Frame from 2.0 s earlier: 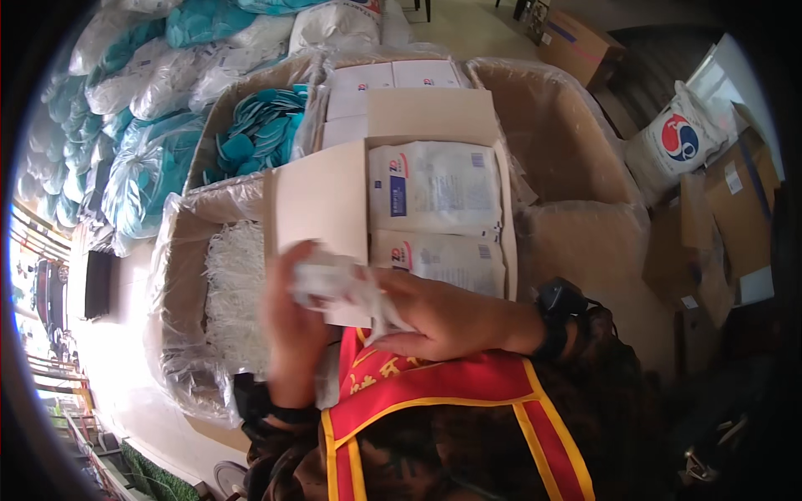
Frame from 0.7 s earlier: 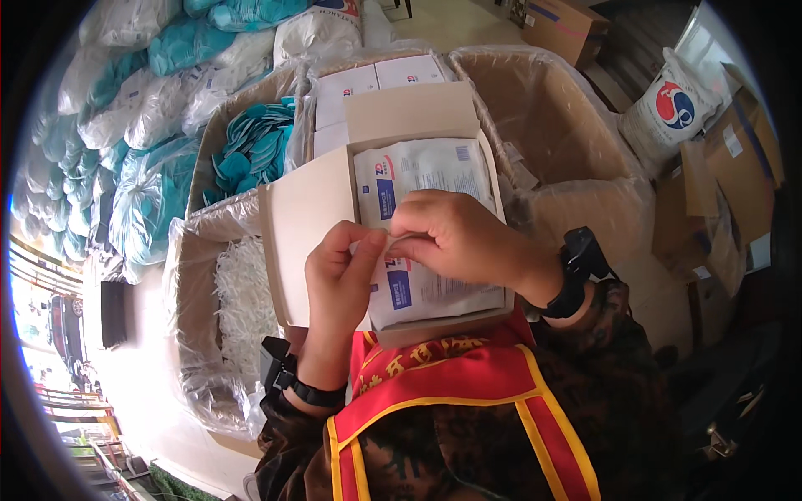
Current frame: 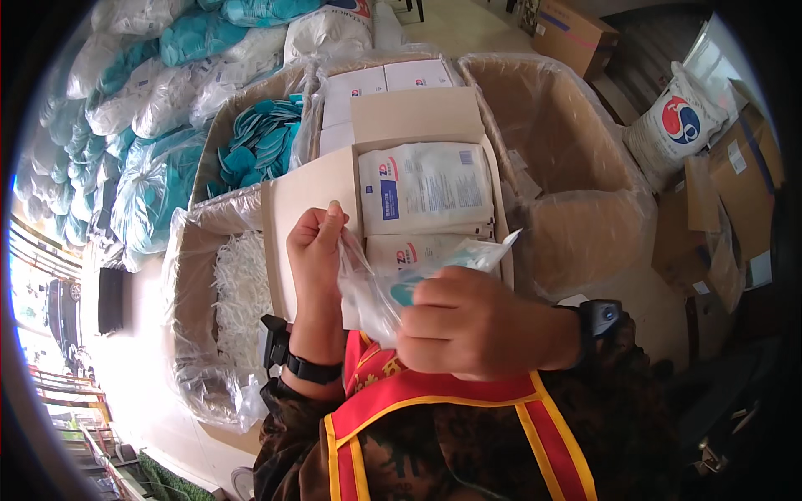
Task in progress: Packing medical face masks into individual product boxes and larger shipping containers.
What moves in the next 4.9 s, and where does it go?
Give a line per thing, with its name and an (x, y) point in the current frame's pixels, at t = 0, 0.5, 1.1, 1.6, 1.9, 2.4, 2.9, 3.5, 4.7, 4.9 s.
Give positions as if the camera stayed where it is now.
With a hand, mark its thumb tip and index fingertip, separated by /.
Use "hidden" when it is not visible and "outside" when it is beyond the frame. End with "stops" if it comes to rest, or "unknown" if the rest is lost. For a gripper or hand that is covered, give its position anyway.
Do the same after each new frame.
stack of teal face masks: (420, 283) hidden hidden (281, 279) (303, 330) (348, 283) (379, 309) (315, 284) (357, 359) (352, 372)
white printed mask pouch: (426, 278) (443, 317) (418, 325) (455, 225) (452, 229) (448, 250) (452, 274) (416, 353) (443, 318) (434, 331)
white printed mask pouch: (424, 188) (424, 188) (424, 188) (398, 184) (399, 192) (395, 220) (421, 244) (416, 346) (425, 311) (416, 328)
left hand: (334, 202)/(342, 221) (398, 309)/(416, 292) (401, 317)/(405, 288) (234, 274)/(229, 265) (253, 244)/(268, 276) (359, 197)/(349, 184) (393, 221)/(388, 225) (297, 202)/(298, 219) (382, 312)/(404, 275) (392, 319)/(413, 286)
right hand: (419, 353)/(419, 349) (429, 269)/(442, 261) (391, 282)/(404, 270) (423, 181)/(423, 156) (415, 186)/(424, 166) (415, 205)/(408, 185) (408, 231)/(419, 217) (494, 346)/(499, 351) (444, 294)/(453, 290) (432, 314)/(439, 309)

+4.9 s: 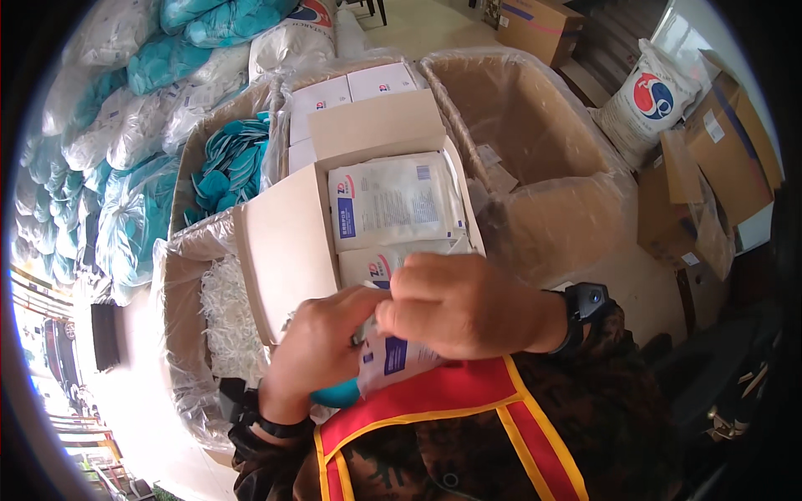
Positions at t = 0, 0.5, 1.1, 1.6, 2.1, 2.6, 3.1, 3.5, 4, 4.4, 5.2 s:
stack of teal face masks: (336, 392) (228, 315) (265, 334) (322, 296) (365, 320) (369, 323) (327, 304) (366, 328) (322, 291) (345, 360) (336, 336)
white printed mask pouch: (403, 351) (451, 269) (439, 235) (454, 267) (450, 273) (483, 206) (510, 235) (445, 304) (509, 253) (453, 309) (476, 298)
white printed mask pouch: (391, 344) (421, 271) (422, 245) hidden hidden hidden hidden hidden hidden hidden hidden
white printed mask pouch: (393, 200) (393, 200) (371, 204) (380, 245) (398, 265) (419, 261) (383, 232) (415, 292) (428, 280) (397, 286) (374, 270)
left hand: (370, 335)/(386, 301) (194, 317)/(180, 290) (184, 279)/(215, 301) (341, 215)/(335, 209) (359, 244)/(354, 238) (349, 245)/(346, 254) (309, 224)/(310, 231) (361, 257)/(353, 258) (282, 207)/(286, 221) (364, 306)/(370, 263) (342, 278)/(321, 252)
right hand: (405, 330)/(411, 325) (425, 206)/(432, 193) (389, 194)/(397, 172) (401, 223)/(404, 206) (385, 251)/(401, 226) (380, 282)/(390, 271) (436, 349)/(430, 338) (389, 268)/(400, 251) (442, 380)/(441, 376) (416, 266)/(431, 247) (440, 252)/(433, 211)

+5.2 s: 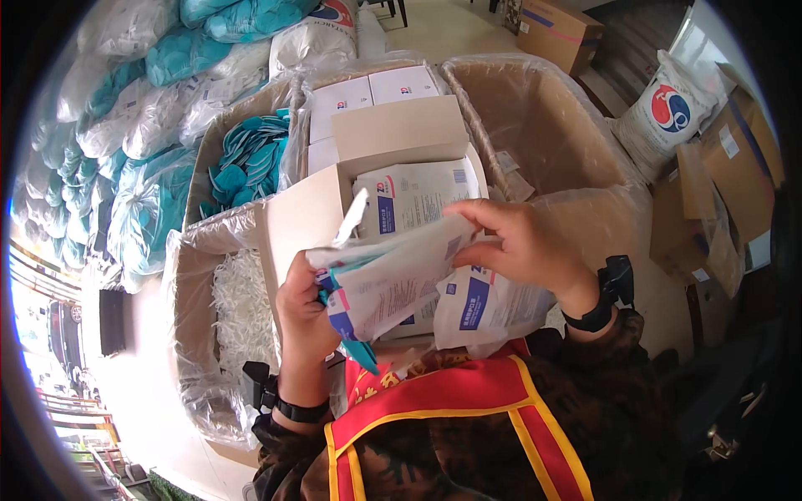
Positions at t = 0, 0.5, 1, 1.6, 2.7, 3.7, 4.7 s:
stack of teal face masks: (352, 338) (345, 327) (338, 240) (389, 255) (359, 274) (333, 288) (335, 333)
white printed mask pouch: (493, 308) (497, 290) (559, 149) hidden hidden hidden hidden
white printed mask pouch: (395, 276) (409, 266) (538, 120) hidden hidden hidden hidden
white printed mask pouch: (414, 194) (414, 194) (414, 194) (414, 194) (414, 194) (414, 194) (415, 218)
left hand: (362, 281)/(342, 254) (340, 285)/(337, 259) (318, 236)/(309, 216) (390, 243)/(370, 234) (263, 217)/(297, 203) (278, 254)/(317, 270) (284, 251)/(297, 270)
right hand: (461, 260)/(455, 219) (485, 229)/(481, 213) (585, 129)/(577, 130) (422, 210)/(417, 188) (425, 269)/(435, 266) (366, 335)/(319, 287) (412, 203)/(405, 170)

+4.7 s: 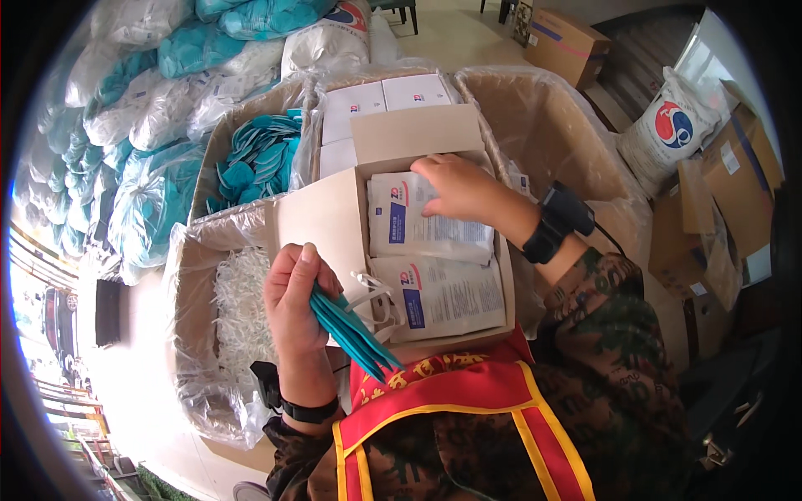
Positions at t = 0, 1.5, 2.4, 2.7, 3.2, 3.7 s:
stack of teal face masks: (351, 332) (391, 341) (397, 345) (404, 342) (401, 352) (366, 329)
white printed mask pouch: (429, 223) (450, 294) (462, 304) (464, 297) (465, 292) (451, 267)
left hand: (302, 249)/(314, 269) (398, 261)/(397, 271) (402, 265)/(403, 267) (403, 271)/(407, 260) (395, 270)/(401, 271) (350, 239)/(359, 245)
right hand: (425, 208)/(419, 176) (410, 279)/(430, 263) (442, 285)/(449, 277) (434, 270)/(441, 257) (434, 287)/(433, 283) (442, 382)/(437, 374)

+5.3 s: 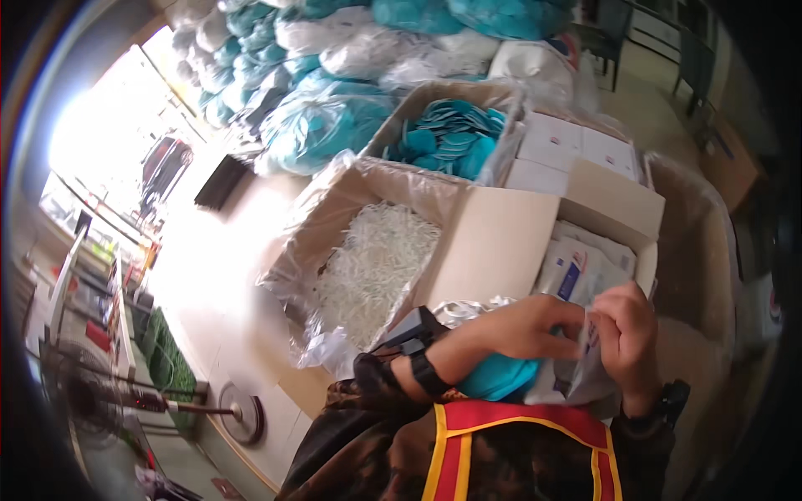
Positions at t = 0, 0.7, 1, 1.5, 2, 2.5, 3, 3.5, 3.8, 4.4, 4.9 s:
stack of teal face masks: (499, 374) (494, 362) (474, 280) (445, 303) (407, 295) (501, 334) (524, 345) (525, 351) (506, 333) (512, 370) (467, 314)
white printed mask pouch: (576, 366) (611, 354) (702, 282) hidden hidden hidden hidden hidden hidden hidden hidden
white printed mask pouch: (580, 276) (580, 276) (580, 276) (580, 276) (585, 299) (608, 314) (612, 327) (625, 308) (629, 330) (611, 295) (680, 292)
left hand: (564, 354)/(574, 337) (550, 317)/(547, 307) (457, 248)/(455, 227) (379, 210)/(413, 243) (341, 201)/(356, 238) (547, 276)/(550, 251) (553, 273)/(550, 281) (554, 263)/(548, 280) (540, 243)/(538, 262) (558, 327)/(574, 298) (460, 229)/(465, 224)
right hand: (591, 313)/(593, 307) (626, 312)/(633, 300) (722, 248)/(725, 247) (584, 278)/(589, 244) (566, 289)/(569, 257) (591, 291)/(587, 272) (571, 295)/(580, 289) (572, 338)/(580, 331) (615, 424)/(632, 417) (575, 350)/(586, 345) (724, 262)/(723, 261)

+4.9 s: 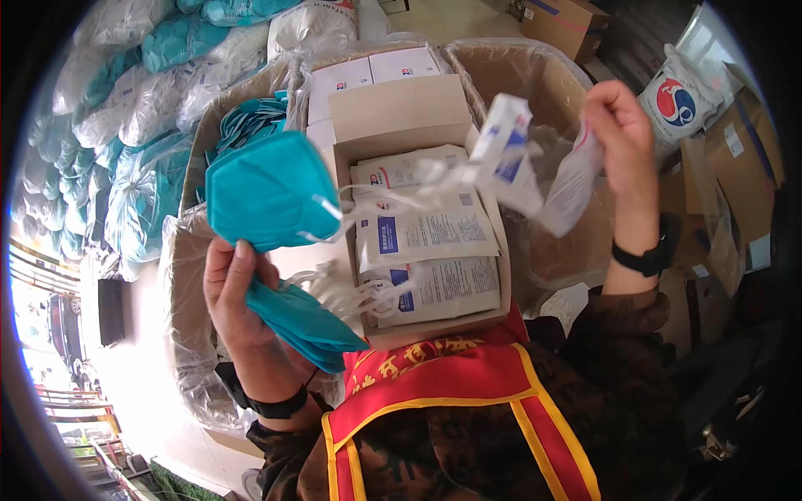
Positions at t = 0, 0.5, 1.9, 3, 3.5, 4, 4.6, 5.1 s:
stack of teal face masks: (301, 321) (266, 317) (373, 321) (357, 307) (326, 293) (353, 253) (409, 295) (393, 279)
white printed mask pouch: (424, 227) (424, 227) (458, 243) (481, 234) (546, 91) hidden hidden hidden
left hand: (243, 246)/(245, 237) (167, 275)/(190, 291) (339, 216)/(351, 240) (334, 228)/(342, 224) (285, 213)/(287, 204) (263, 169)/(300, 179) (334, 275)/(340, 234) (396, 324)/(304, 208)
right hand: (587, 106)/(585, 105) (471, 127)/(463, 110) (391, 278)/(392, 270) (493, 163)/(490, 166) (558, 62)/(554, 43) (397, 239)/(380, 208) (450, 303)/(417, 203) (435, 314)/(420, 205)

